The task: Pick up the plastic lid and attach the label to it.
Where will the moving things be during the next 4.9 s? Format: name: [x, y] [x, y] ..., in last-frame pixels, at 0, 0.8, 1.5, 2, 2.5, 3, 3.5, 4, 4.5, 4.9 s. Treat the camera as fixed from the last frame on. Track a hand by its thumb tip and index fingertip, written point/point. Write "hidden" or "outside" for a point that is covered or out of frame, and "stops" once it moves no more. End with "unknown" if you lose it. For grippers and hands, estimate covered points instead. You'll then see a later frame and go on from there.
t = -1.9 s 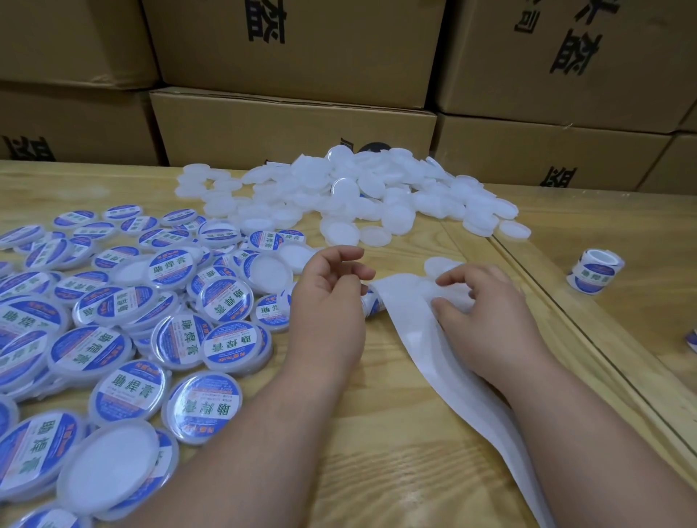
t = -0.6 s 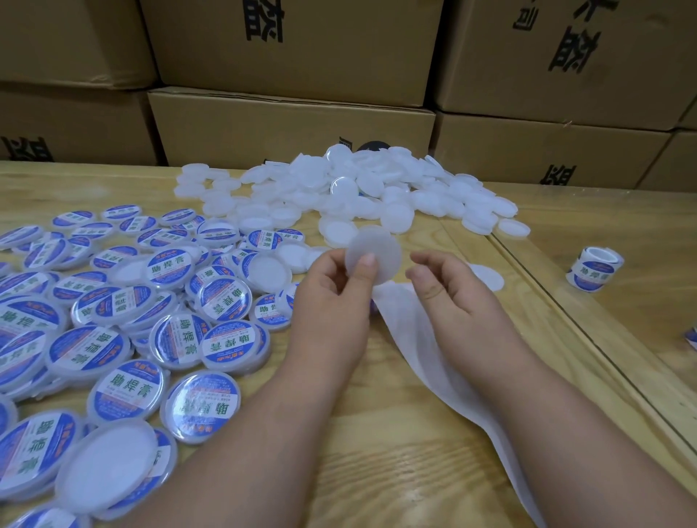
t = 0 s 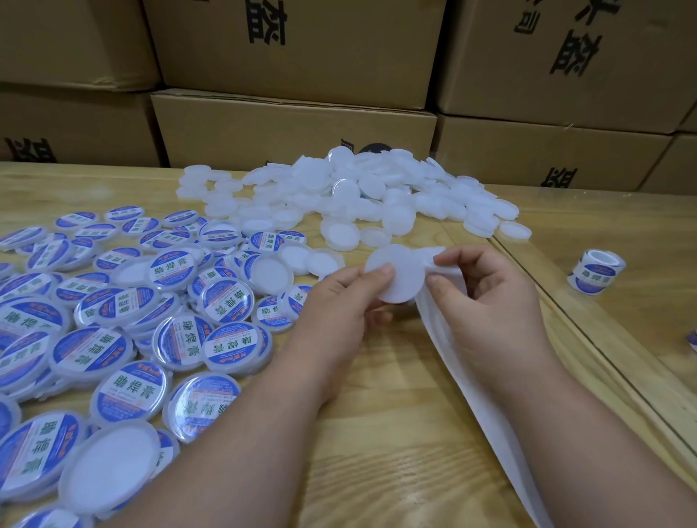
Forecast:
translucent white plastic lid: [394, 273] [422, 345] [417, 340] [388, 298] [386, 303] [377, 303] [375, 299] stops
long white label backing strip: [466, 381] [463, 390] [457, 369] [452, 363] [451, 372] [450, 374] stops
round blue and white label: hidden [426, 288] [444, 303] [441, 270] [425, 285] hidden hidden hidden [416, 282] [409, 272]
left hand: [389, 267]/[406, 266] [423, 345]/[406, 351] [425, 348]/[400, 351] [391, 294]/[399, 299] [420, 300]/[425, 272] [412, 289]/[419, 281] [413, 289]/[411, 281] [397, 287]/[407, 280] [402, 286]/[404, 280] [410, 280]/[406, 280]
right hand: [429, 278]/[432, 263] [426, 277]/[416, 311] [489, 248]/[510, 243] [442, 291]/[450, 261] [418, 290]/[436, 259] [420, 303]/[414, 257] [409, 308]/[421, 288] [394, 309]/[410, 286] [404, 298]/[405, 304] [408, 285]/[393, 293]

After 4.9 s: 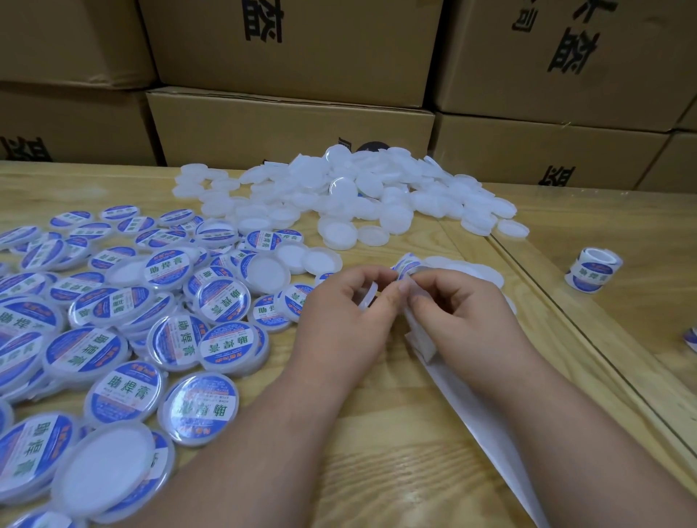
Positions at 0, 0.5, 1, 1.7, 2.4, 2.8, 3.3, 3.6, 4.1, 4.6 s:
translucent white plastic lid: [369, 295] [341, 284] [350, 287] [355, 289] [377, 296] [379, 300] [381, 302] [383, 303] [380, 300] [387, 296]
long white label backing strip: [443, 376] [447, 362] [451, 376] stops
round blue and white label: [405, 271] [378, 272] [384, 277] [396, 278] [382, 303] [381, 296] [383, 300] [385, 302] [381, 300] [388, 296]
left hand: [406, 279]/[402, 278] [357, 265]/[363, 249] [376, 275]/[390, 265] [379, 279]/[395, 274] [361, 262]/[390, 260] [355, 255]/[397, 267] [379, 261]/[401, 267] [387, 262]/[401, 265] [392, 273]/[395, 266] [394, 282]/[402, 263]
right hand: [405, 284]/[390, 292] [463, 279]/[463, 251] [411, 286]/[407, 257] [419, 280]/[409, 263] [404, 299]/[393, 314] [404, 294]/[398, 313] [403, 294]/[399, 312] [400, 295]/[405, 318] [398, 298]/[399, 321] [401, 290]/[404, 301]

